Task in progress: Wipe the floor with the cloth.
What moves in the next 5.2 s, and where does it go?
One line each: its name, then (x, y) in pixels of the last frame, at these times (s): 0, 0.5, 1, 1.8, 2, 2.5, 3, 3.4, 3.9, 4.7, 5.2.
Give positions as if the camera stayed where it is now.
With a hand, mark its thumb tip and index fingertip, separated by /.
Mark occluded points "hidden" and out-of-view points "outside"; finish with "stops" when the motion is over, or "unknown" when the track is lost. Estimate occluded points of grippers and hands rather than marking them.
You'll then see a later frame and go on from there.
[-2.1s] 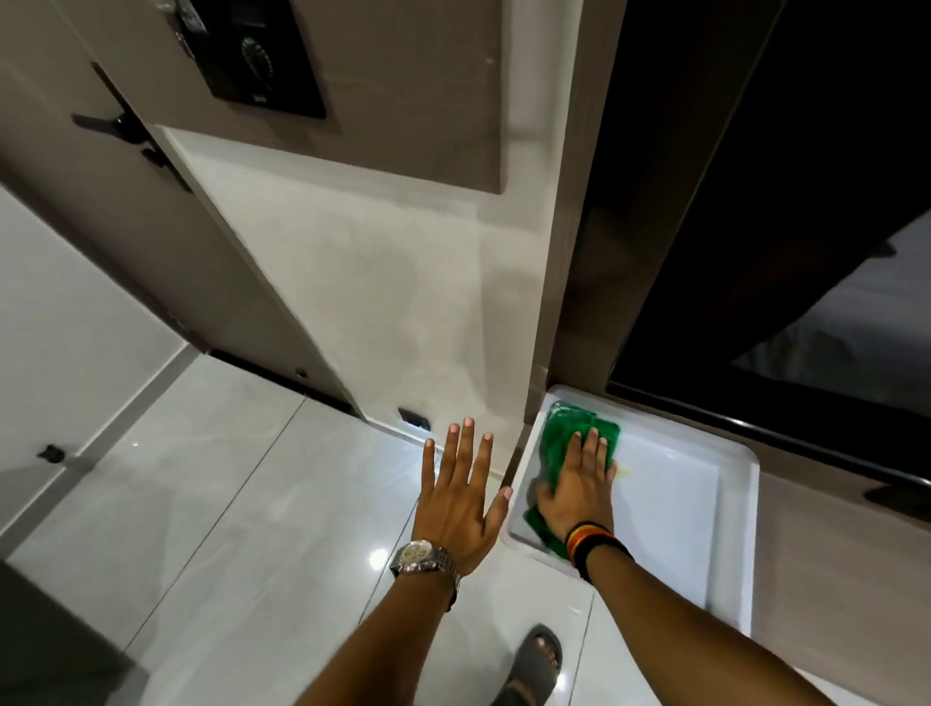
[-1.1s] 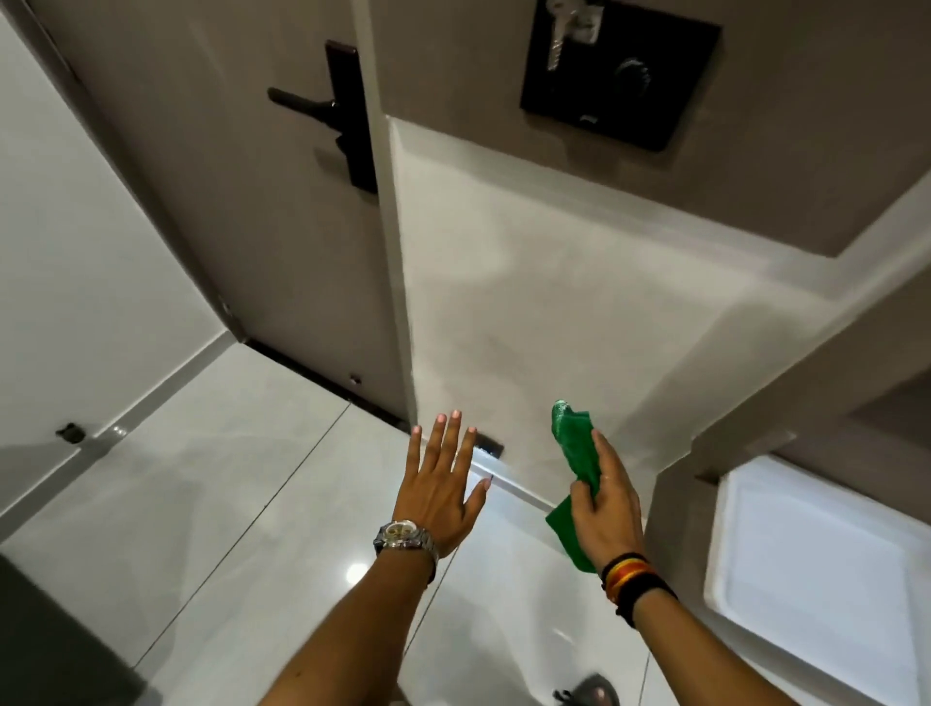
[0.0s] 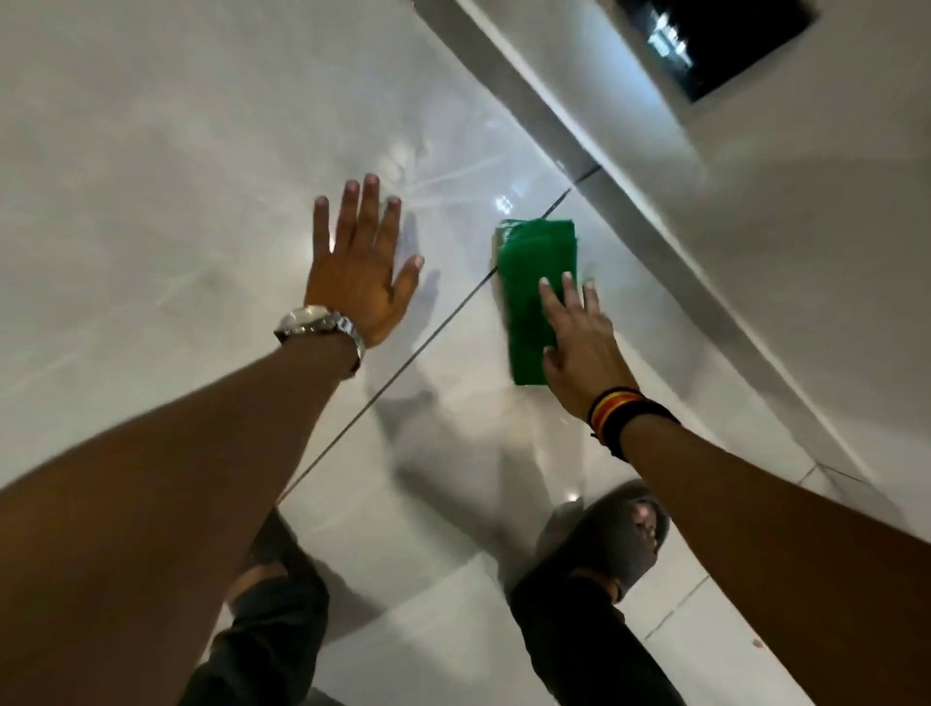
green cloth: (537, 300) (552, 311) (533, 212) (492, 173) (478, 174) (558, 239) (451, 134) (503, 246) (501, 200) (421, 112) (534, 231)
left hand: (413, 257)/(387, 195) (397, 217)/(366, 155) (400, 214)/(368, 150) (400, 218)/(371, 153) (398, 214)/(368, 149) (397, 213)/(370, 149) (399, 212)/(372, 149) (396, 214)/(369, 152) (402, 214)/(374, 152) (401, 211)/(375, 151) (394, 209)/(371, 148)
right hand: (551, 347)/(547, 279) (523, 326)/(538, 283) (507, 210)/(521, 163) (479, 177)/(465, 136) (460, 181)/(438, 144) (539, 239)/(543, 209) (453, 118)/(450, 95) (506, 254)/(538, 213) (478, 195)/(494, 142) (372, 98)/(413, 44) (511, 228)/(511, 178)

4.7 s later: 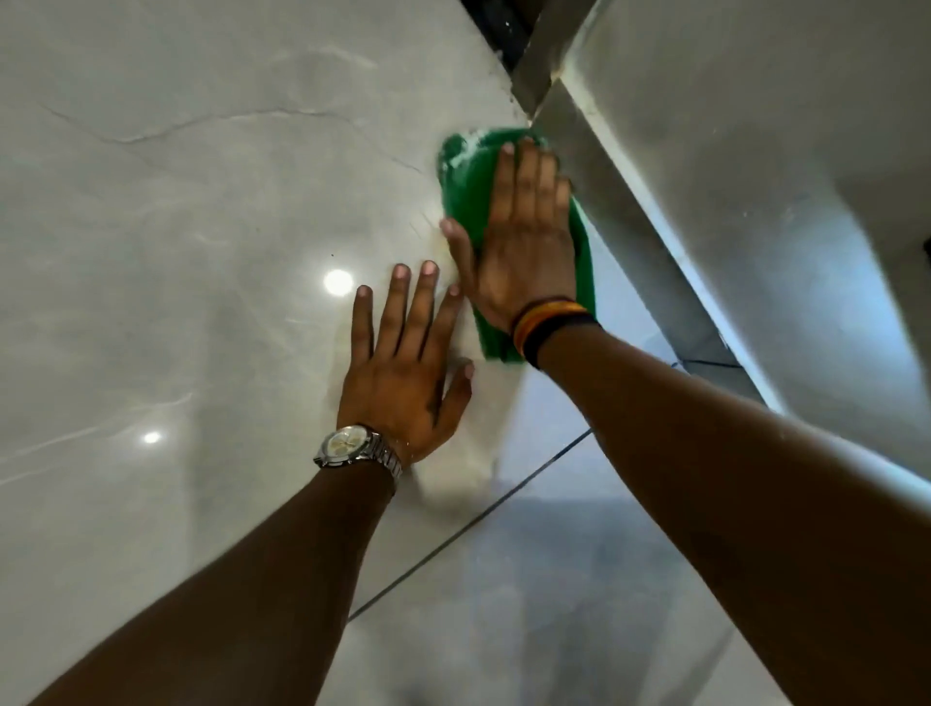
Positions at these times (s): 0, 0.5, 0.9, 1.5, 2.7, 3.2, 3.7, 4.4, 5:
green cloth: (515, 242) (632, 410) (542, 267) (587, 325) (610, 365) (563, 283) (561, 261) (620, 382) outside
left hand: (463, 355)/(445, 277) (455, 350)/(441, 273) (456, 356)/(440, 275) (456, 362)/(442, 281) (460, 360)/(445, 281) (459, 355)/(447, 276) (449, 352)/(439, 276) (446, 358)/(432, 282) outside
right hand: (456, 216)/(519, 157) (598, 395)/(608, 333) (503, 249)/(524, 186) (557, 306)/(573, 247) (580, 336)/(608, 282) (521, 261)/(548, 199) (524, 244)/(512, 192) (616, 373)/(610, 318) outside/(811, 662)

